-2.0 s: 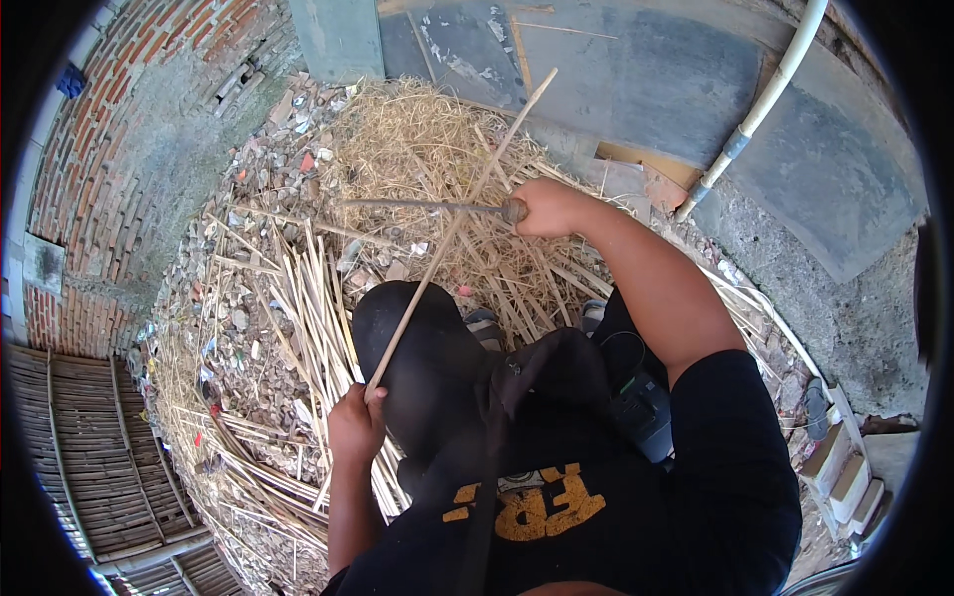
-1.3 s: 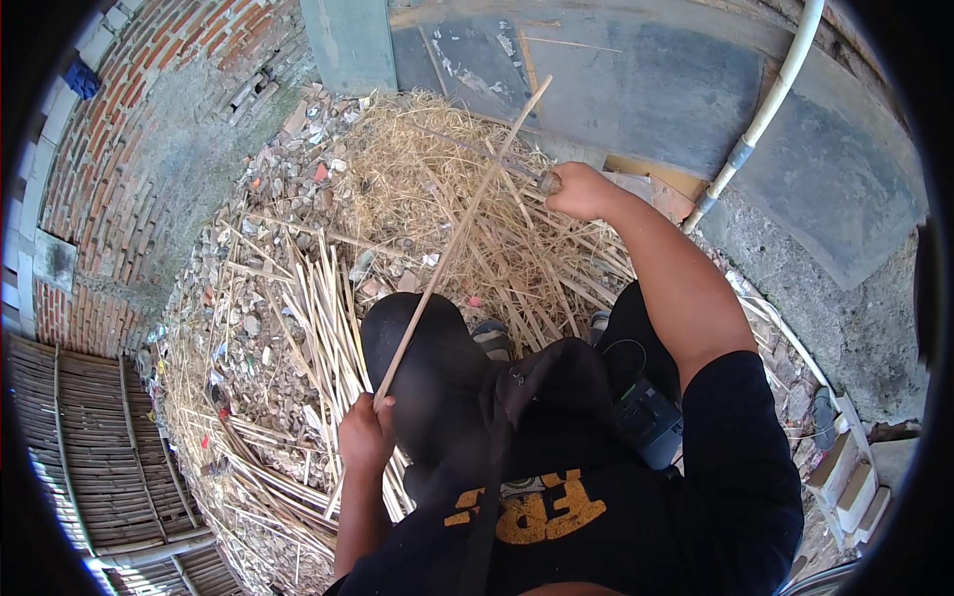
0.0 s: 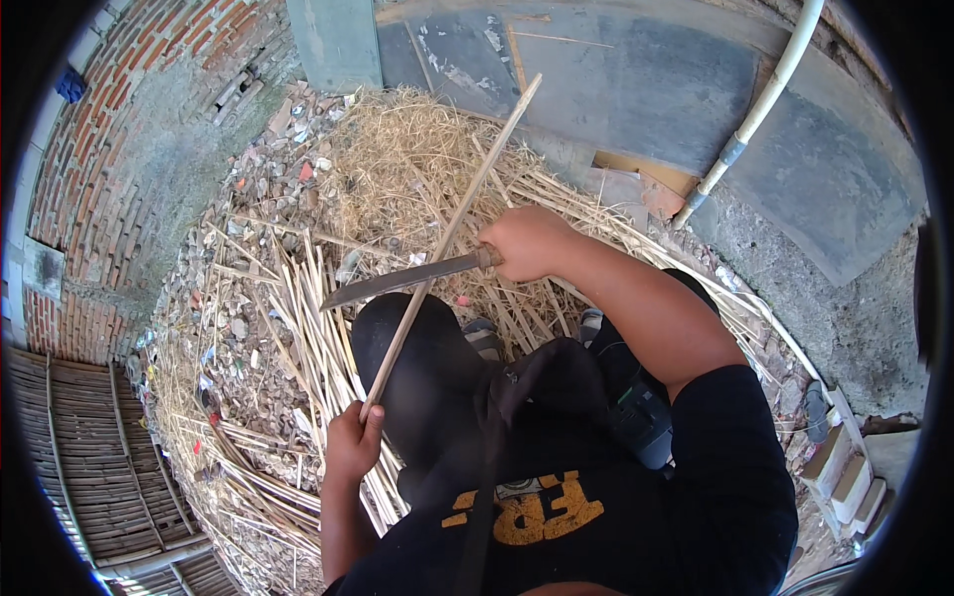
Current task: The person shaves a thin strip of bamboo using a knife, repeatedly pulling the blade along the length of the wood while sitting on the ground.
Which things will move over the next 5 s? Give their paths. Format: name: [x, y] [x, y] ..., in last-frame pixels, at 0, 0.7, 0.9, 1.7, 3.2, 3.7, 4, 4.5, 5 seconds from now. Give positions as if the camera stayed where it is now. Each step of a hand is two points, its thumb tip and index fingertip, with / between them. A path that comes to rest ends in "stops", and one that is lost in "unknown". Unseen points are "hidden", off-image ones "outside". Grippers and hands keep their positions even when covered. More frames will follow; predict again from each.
thin bamboo strip: [438, 256] [436, 245] [432, 244] [442, 257] [438, 262] [444, 273] [434, 273] [440, 278] [430, 262]
long knife with wooden handle: [416, 274] [446, 182] [427, 204] [428, 262] [434, 219] [440, 232] [414, 262] [425, 250] [421, 265]
left hand: [378, 404]/[370, 425] [379, 396]/[371, 417] [372, 405]/[376, 423] [386, 411]/[377, 424] [397, 407]/[382, 419] stops
right hand: [510, 264]/[504, 255] [524, 215]/[525, 212] [520, 227]/[517, 213] [522, 248]/[525, 235] [524, 237]/[523, 227] [530, 248]/[530, 238] [511, 267]/[507, 253] [522, 254]/[520, 244] [516, 259]/[513, 253]

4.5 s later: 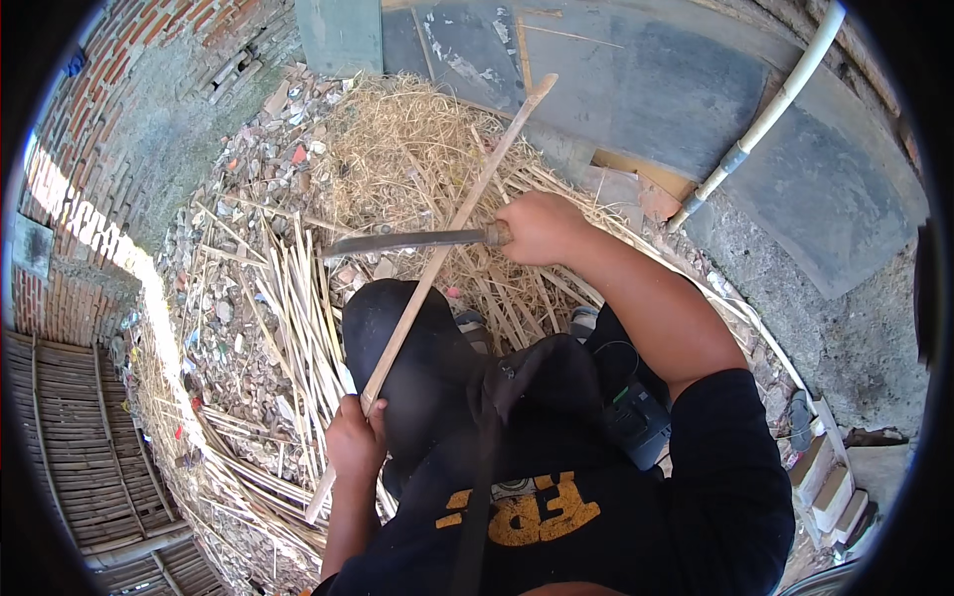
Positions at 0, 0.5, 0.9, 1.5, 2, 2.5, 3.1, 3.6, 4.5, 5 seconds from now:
thin bamboo strip: [432, 268] [423, 251] [423, 255] [425, 254] [424, 265] [425, 268] [433, 256] [433, 274] [422, 235] [434, 239]
long knife with wooden handle: [419, 238] [414, 253] [464, 153] [420, 207] [440, 178] [466, 155] [423, 221] [439, 212] [443, 165] [493, 121]
left hand: [383, 401]/[358, 410] [380, 396]/[361, 408] [375, 396]/[354, 408] [376, 396]/[353, 405] [375, 397]/[350, 404] [370, 392]/[347, 404] [379, 401]/[360, 415] [371, 393]/[353, 408] [363, 388]/[358, 406] [360, 388]/[354, 407]
right hand: [519, 247]/[516, 237] [512, 252]/[509, 246] [542, 197]/[543, 189] [518, 230]/[515, 221] [529, 215]/[528, 204] [542, 202]/[544, 192] [527, 234]/[519, 224] [534, 229]/[528, 218] [524, 205]/[521, 194] [550, 166]/[553, 163]

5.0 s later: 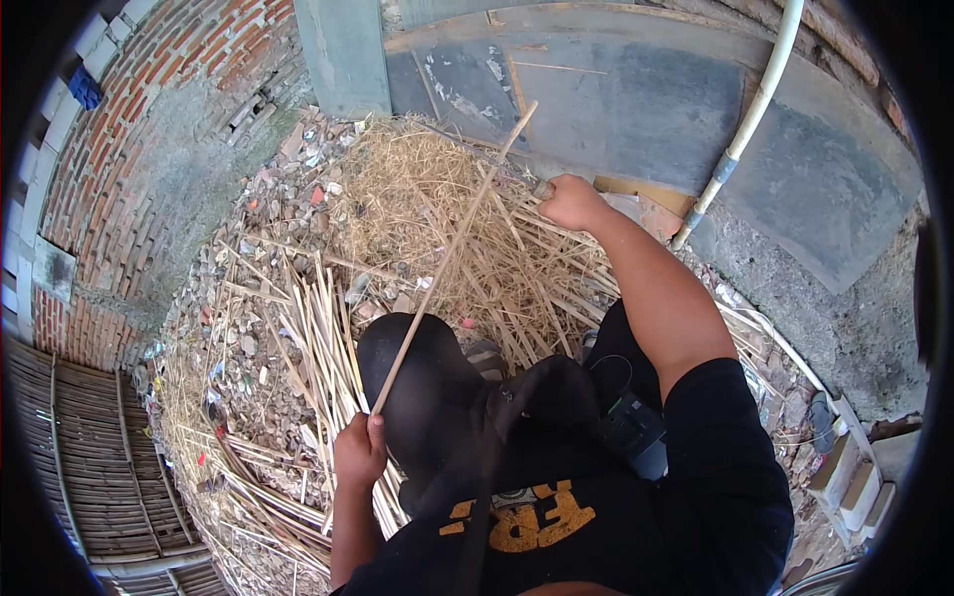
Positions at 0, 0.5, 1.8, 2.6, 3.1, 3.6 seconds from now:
long knife with wooden handle: [486, 161] [439, 244] [441, 223] [409, 309] [410, 301] [409, 282]
right hand: [542, 198]/[546, 195] [523, 251]/[522, 242] [517, 245]/[524, 231] [501, 291]/[498, 283] [496, 289]/[496, 274] [498, 281]/[498, 271]

